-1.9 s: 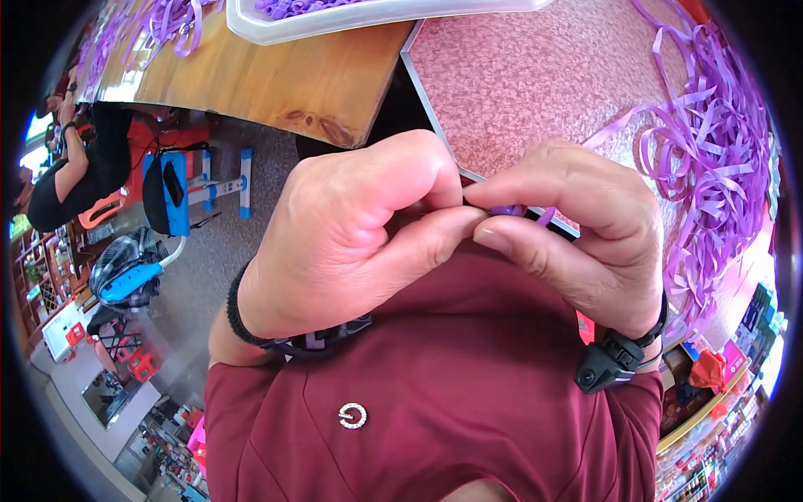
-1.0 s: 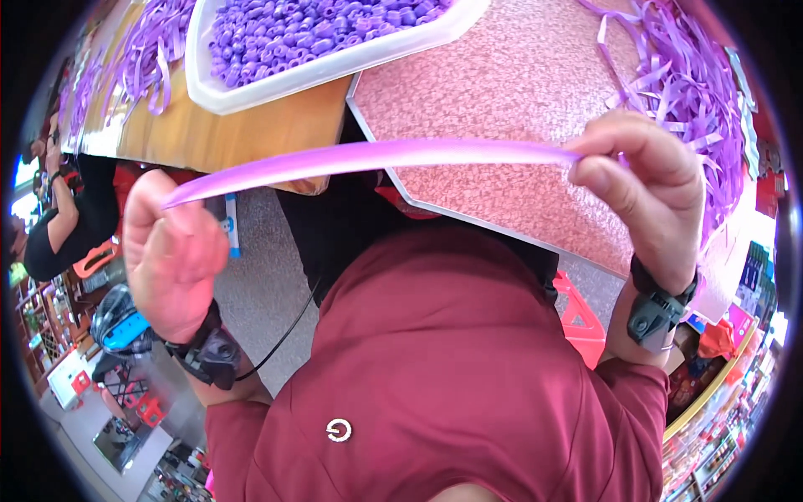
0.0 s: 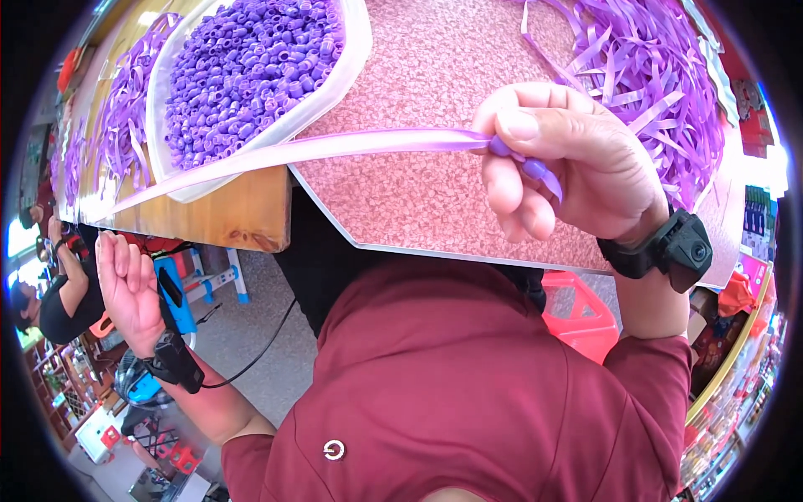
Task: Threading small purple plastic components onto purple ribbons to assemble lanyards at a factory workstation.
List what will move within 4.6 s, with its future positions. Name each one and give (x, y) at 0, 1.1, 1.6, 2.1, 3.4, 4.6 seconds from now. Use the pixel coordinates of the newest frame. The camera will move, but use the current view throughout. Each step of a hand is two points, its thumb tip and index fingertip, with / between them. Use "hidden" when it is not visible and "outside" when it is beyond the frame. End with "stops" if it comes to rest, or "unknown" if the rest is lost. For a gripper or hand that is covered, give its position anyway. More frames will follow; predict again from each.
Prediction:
purple ribbon with two beads: (339, 144) (326, 164) (328, 181) (369, 139) (504, 129) (510, 127)
thin metal threading needle: hidden hidden hidden (173, 238) (282, 264) (294, 251)
left hand: (103, 240)/(112, 243) (118, 232)/(127, 237) (125, 254)/(133, 256) (171, 255)/(170, 258) (270, 277)/(264, 277) (278, 264)/(289, 255)
right hand: (508, 108)/(473, 130) (501, 123)/(482, 142) (498, 133)/(478, 151) (586, 91)/(580, 70) (310, 238)/(302, 235) (328, 246)/(326, 240)

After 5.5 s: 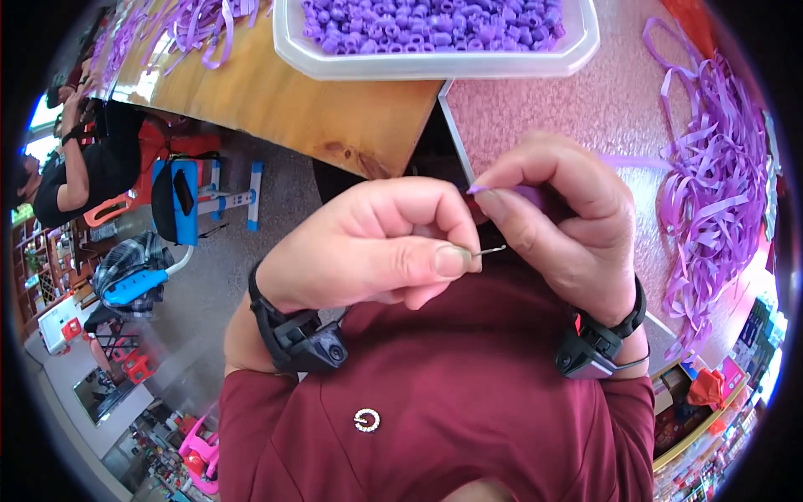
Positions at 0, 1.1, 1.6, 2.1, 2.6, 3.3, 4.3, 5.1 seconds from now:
purple ribbon with two beads: (627, 161) (592, 168) (216, 107) (195, 10) (298, 91) stops
thin metal threading needle: (488, 251) hidden hidden hidden hidden (438, 8) (456, 30) (441, 11)
left hand: (453, 246)/(464, 247) (473, 260)/(512, 216) unknown
right hand: (487, 201)/(493, 192) (501, 239)/(486, 113) (670, 137)/(669, 90) (623, 123)/(617, 100) (570, 137)/(567, 125) (559, 136)/(556, 125) (555, 148)/(556, 138) (552, 146)/(554, 138)

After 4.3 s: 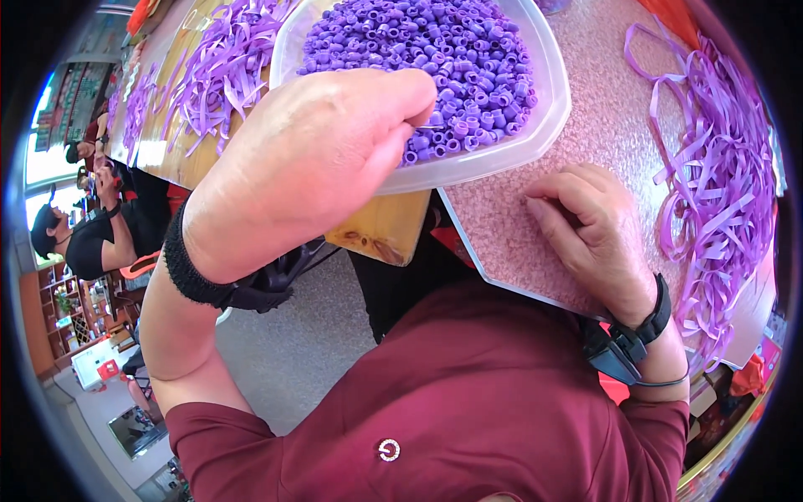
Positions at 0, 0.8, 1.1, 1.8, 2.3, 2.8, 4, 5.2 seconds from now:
thin metal threading needle: (429, 127) (414, 103) (417, 109) hidden hidden (534, 238) hidden hidden
purple barrel bead: hidden hidden hidden (490, 154) (563, 228) (557, 235) (520, 234) (523, 220)
left hand: (396, 120)/(396, 115) (386, 110)/(400, 94) (387, 109)/(420, 83) (428, 165)/(477, 134) (513, 237)/(552, 212) (514, 248)/(526, 228) (501, 247)/(519, 218) (508, 234)/(521, 211)
right hand: (545, 206)/(545, 196) (543, 205)/(543, 197) (541, 205)/(543, 197) (548, 218)/(536, 198) (589, 217)/(560, 206) (578, 231)/(562, 215) (574, 239)/(565, 209) outside

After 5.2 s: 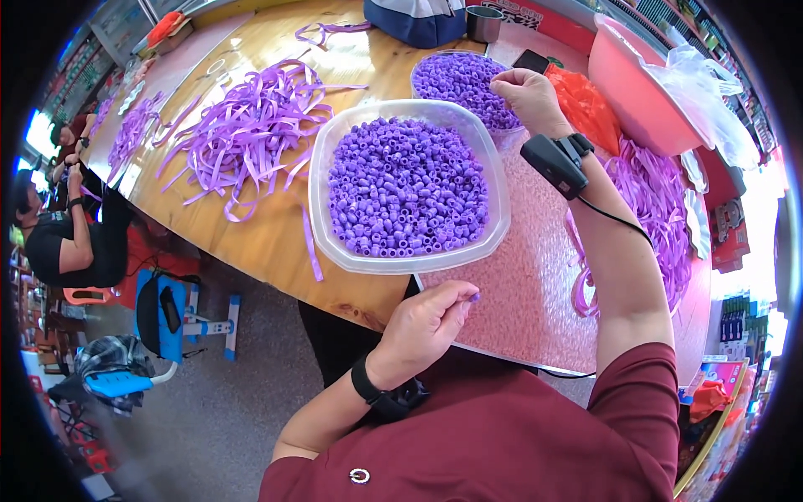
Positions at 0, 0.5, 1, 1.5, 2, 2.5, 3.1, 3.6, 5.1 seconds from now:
purple barrel bead: (474, 297) (474, 296) (471, 302) (495, 315) (509, 315) (501, 308) (480, 318) (450, 318) (430, 346)
small purple bead: hidden hidden hidden (528, 292) (522, 306) (512, 298) (486, 314) (458, 317) (435, 344)
purple satin ribbon: hidden hidden hidden hidden hidden hidden hidden (563, 225) (499, 330)
left hand: (464, 308)/(473, 291) (463, 306)/(472, 290) (462, 313)/(472, 298) (473, 321)/(490, 300) (493, 323)/(505, 304) (487, 313)/(498, 298) (474, 324)/(490, 303) (448, 327)/(458, 308) (418, 350)/(430, 332)
right hand: (494, 84)/(491, 84) (486, 104)/(483, 96) (508, 98)/(503, 92) (548, 281)/(529, 255) (538, 303)/(530, 274) (527, 297)/(519, 267) (497, 316)/(505, 273) (546, 273)/(552, 248) (537, 371)/(544, 366)

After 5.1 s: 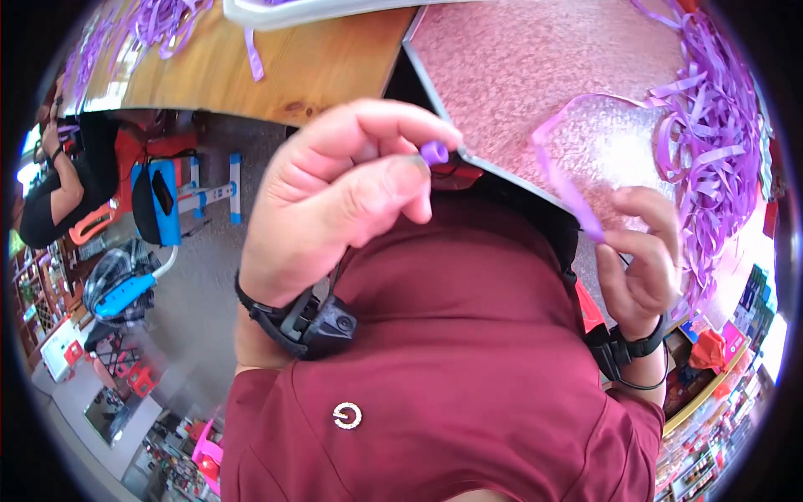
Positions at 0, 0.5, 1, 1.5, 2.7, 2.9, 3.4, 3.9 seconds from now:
thin metal threading needle: hidden (348, 151) (396, 158) (453, 169) (497, 196) (492, 190) (494, 185) hidden
purple barrel bead: (428, 154) (337, 171) hidden hidden (461, 206) (463, 201) (465, 194) (468, 203)
small purple bead: (438, 152) (344, 166) (399, 180) (438, 181) (479, 201) (478, 196) (479, 191) (487, 202)
purple satin ribbon: (552, 157) (590, 287) (524, 176) (523, 188) (567, 197) (567, 200) (556, 211) (548, 219)
left hand: (401, 159)/(429, 129) (315, 182)/(345, 142) (368, 191)/(402, 155) (408, 193)/(442, 161) (447, 221)/(473, 160) (450, 218)/(482, 172) (455, 205)/(488, 169) (462, 217)/(459, 178)
right hand: (602, 243)/(615, 238) (606, 327)/(609, 284) (544, 211)/(552, 160) (552, 219)/(561, 177) (527, 196)/(528, 177) (526, 200)/(527, 181) (518, 199)/(524, 186) (513, 214)/(519, 201)

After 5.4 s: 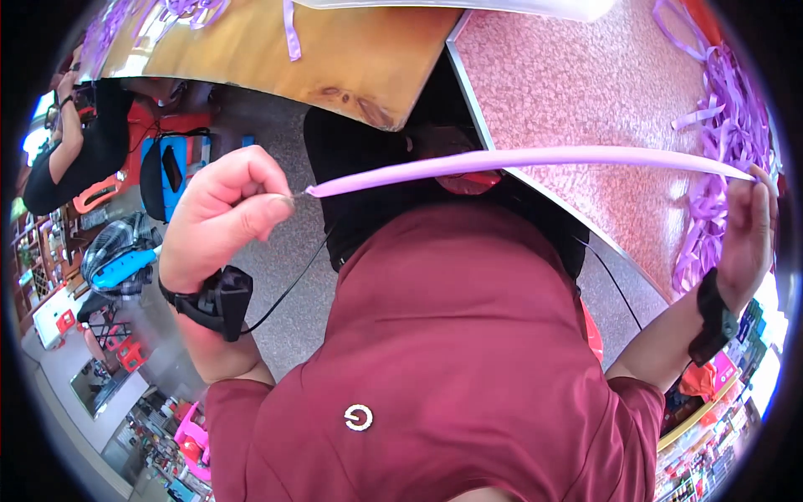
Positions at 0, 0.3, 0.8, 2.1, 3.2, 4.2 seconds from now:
thin metal threading needle: (300, 195) (337, 190) (464, 204) (482, 144) hidden outside
purple satin ribbon: (533, 156) (534, 157) (564, 186) (576, 151) hidden hidden
left hand: (290, 211)/(285, 207) (316, 203)/(317, 197) (414, 219)/(478, 193) (454, 152)/(466, 137) unknown
right hand: (752, 188)/(741, 159) (748, 183)/(738, 156) (524, 226)/(520, 152) (543, 213)/(540, 148) (647, 137)/(655, 106) (619, 145)/(623, 135)

